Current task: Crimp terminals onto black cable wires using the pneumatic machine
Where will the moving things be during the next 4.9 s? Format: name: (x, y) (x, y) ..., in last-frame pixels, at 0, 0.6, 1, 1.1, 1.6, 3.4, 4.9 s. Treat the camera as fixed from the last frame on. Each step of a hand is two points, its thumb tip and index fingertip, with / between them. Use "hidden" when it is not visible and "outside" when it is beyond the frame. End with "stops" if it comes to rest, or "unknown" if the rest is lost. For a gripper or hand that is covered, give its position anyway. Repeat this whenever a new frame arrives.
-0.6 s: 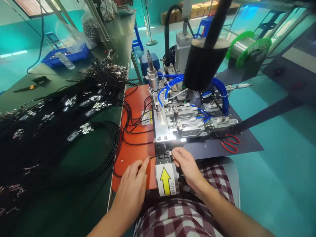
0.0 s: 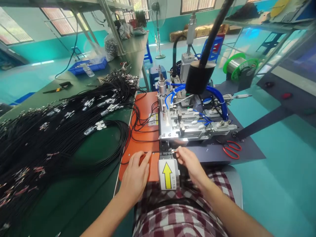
black cable with stripped wire ends: (154, 152) (153, 160) (151, 156) (153, 154) (153, 153) (147, 145) (147, 145)
left hand: (148, 161)/(155, 147) (141, 166)/(153, 156) (137, 169)/(153, 156) (137, 167)/(153, 154) (139, 165)/(150, 153) (119, 173)/(120, 168) (115, 173)/(118, 169)
right hand: (182, 148)/(180, 152) (198, 170)/(199, 171) (199, 167)/(203, 172) (199, 166)/(203, 172) (195, 167)/(198, 174) unknown

